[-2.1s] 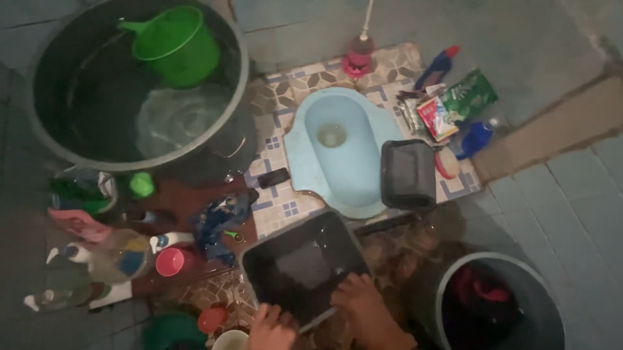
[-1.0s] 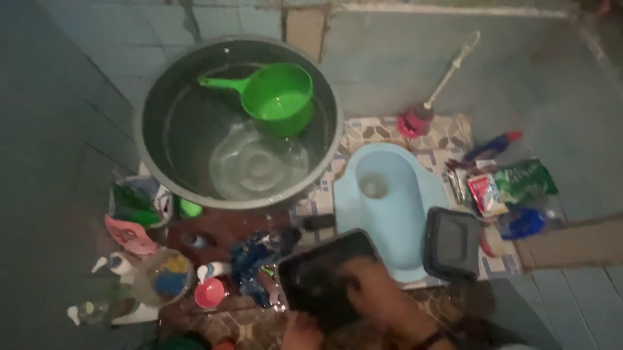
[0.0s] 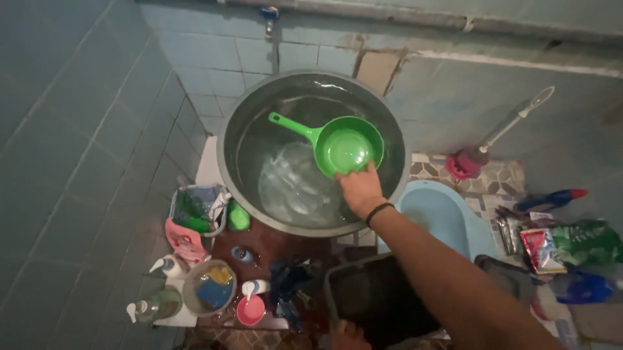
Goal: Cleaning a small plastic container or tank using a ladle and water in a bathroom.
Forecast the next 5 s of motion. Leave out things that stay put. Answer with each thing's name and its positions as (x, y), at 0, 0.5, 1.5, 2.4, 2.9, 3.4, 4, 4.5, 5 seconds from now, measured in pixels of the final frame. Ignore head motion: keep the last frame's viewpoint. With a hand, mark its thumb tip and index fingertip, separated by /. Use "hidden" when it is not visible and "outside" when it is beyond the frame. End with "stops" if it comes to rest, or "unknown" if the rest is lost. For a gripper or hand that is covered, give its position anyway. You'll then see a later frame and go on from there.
green plastic ladle: (348, 149) (328, 180) (425, 189) outside outside outside outside outside (367, 266)
gray rectangular plastic bin: (369, 313) (369, 309) (388, 300) (398, 314) stops
right hand: (349, 185)/(339, 181) (325, 210)/(316, 207) (438, 262)/(415, 239) outside outside outside outside outside (416, 240)/(412, 222)

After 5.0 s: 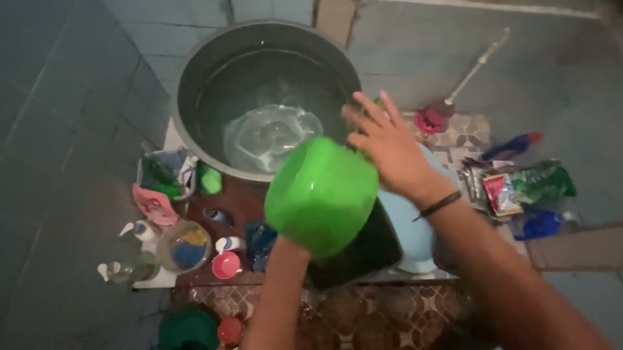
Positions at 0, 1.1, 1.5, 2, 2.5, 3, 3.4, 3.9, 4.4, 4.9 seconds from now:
green plastic ladle: (321, 196) (307, 102) (350, 131) (388, 179) (413, 152) (382, 101) (351, 87) (325, 106) (327, 100) (327, 100)
gray rectangular plastic bin: (360, 253) (360, 253) (360, 253) (360, 253) (360, 253) (360, 253) (360, 253) (360, 253) (341, 235) (369, 282)
left hand: (303, 188)/(322, 179) (301, 171)/(315, 173) (344, 219)/(349, 223) (336, 249)/(335, 245) (329, 259)/(321, 254) (360, 250)/(341, 263) (344, 284)/(347, 275) (357, 287)/(352, 256) (307, 250)/(295, 245) (327, 288)/(307, 271)
right hand: (356, 157)/(351, 140) (312, 147)/(323, 152) (355, 186)/(352, 189) (392, 225)/(397, 223) (428, 213)/(435, 210) (404, 162)/(413, 152) (367, 134)/(377, 126) (358, 162)/(367, 135) (388, 239)/(389, 223) (426, 289)/(428, 272)

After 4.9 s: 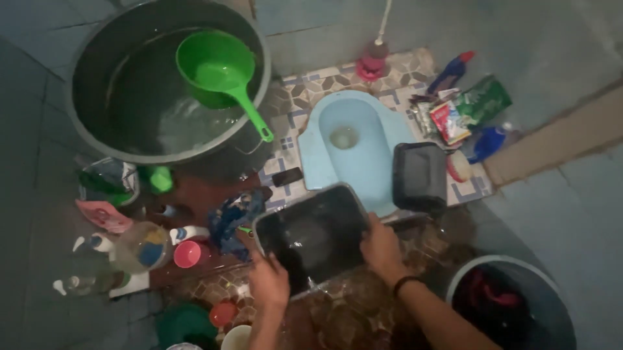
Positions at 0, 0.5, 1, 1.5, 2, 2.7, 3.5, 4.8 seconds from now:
gray rectangular plastic bin: (313, 239) (346, 264) (339, 277) (340, 272) (335, 272) (329, 318) (331, 348) (347, 290)
left hand: (275, 254)/(253, 244) (306, 283)/(298, 285) (302, 297)/(293, 295) (301, 289)/(295, 291) (296, 289)/(283, 280) (293, 296)/(291, 291) (312, 301)/(307, 293) (331, 230)/(318, 227)
right hand: (370, 232)/(370, 216) (402, 265)/(402, 248) (398, 274)/(398, 255) (396, 274)/(398, 259) (389, 273)/(393, 251) (364, 326)/(368, 305) (362, 349)/outside unknown

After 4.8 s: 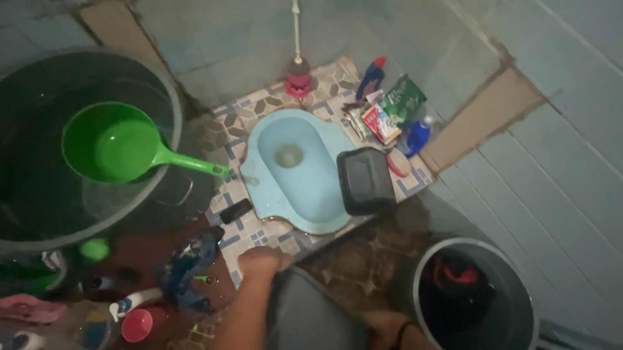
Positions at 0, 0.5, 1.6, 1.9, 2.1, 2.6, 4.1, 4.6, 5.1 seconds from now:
gray rectangular plastic bin: (311, 316) (254, 257) (239, 245) (238, 246) (236, 245) (244, 220) (222, 222) (211, 260) (226, 272)
black and gray swing lid: (366, 181) (366, 181) (366, 181) (366, 181) (366, 181) (364, 177) (320, 140) (237, 222) (251, 243)
left hand: (283, 259)/(271, 257) (208, 256)/(194, 260) (202, 267)/(191, 268) (201, 264)/(186, 267) (198, 266)/(186, 272) (251, 208)/(222, 193) (262, 186)/(244, 169) (138, 253)/(124, 243) (161, 279)/(157, 269)

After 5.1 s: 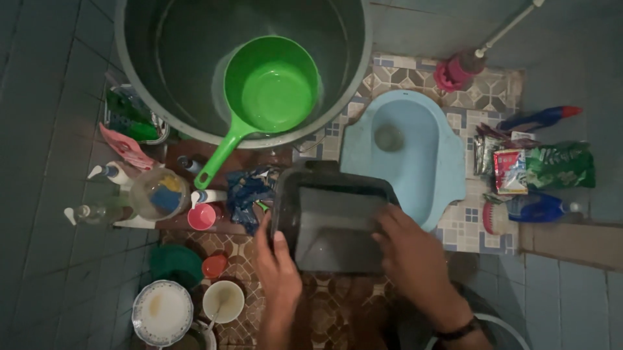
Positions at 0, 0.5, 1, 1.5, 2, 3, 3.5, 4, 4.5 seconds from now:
left hand: (276, 233)/(270, 214) (284, 238)/(271, 224) (291, 239)/(274, 223) (294, 249)/(274, 230) (300, 261)/(276, 232) (302, 262)/(283, 230) (304, 259)/(282, 224) (273, 202)/(275, 204) (280, 192)/(283, 195)
right hand: (380, 237)/(378, 218) (364, 231)/(360, 214) (364, 233)/(362, 210) (396, 220)/(397, 206) (374, 261)/(394, 223) (394, 260)/(391, 248) (395, 255)/(389, 243) (395, 200)/(386, 206) (391, 198)/(386, 201)

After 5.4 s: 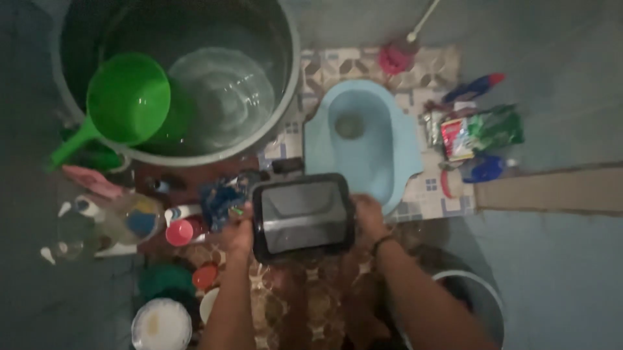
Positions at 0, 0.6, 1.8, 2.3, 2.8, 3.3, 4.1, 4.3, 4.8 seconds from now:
gray rectangular plastic bin: (304, 252) (358, 238) (504, 83) (503, 56) (498, 53) (506, 47) (479, 63) (476, 66) (484, 62)
black and gray swing lid: (303, 217) (366, 202) (516, 33) (516, 6) (508, 9) (516, 3) (485, 29) (480, 33) (490, 31)
left hand: (251, 205)/(245, 212) (303, 186)/(298, 201) (433, 29)/(423, 41) (448, 2)/(440, 14) (447, 17)/(444, 19) (459, 11)/(459, 7) (429, 44)/(425, 32) (428, 43)/(420, 25) (437, 42)/(432, 26)
right hand: (353, 193)/(351, 194) (445, 192)/(427, 194) outside/(587, 16) outside outside outside (528, 20)/(535, 14) (517, 27)/(524, 22) (518, 43)/(551, 22)

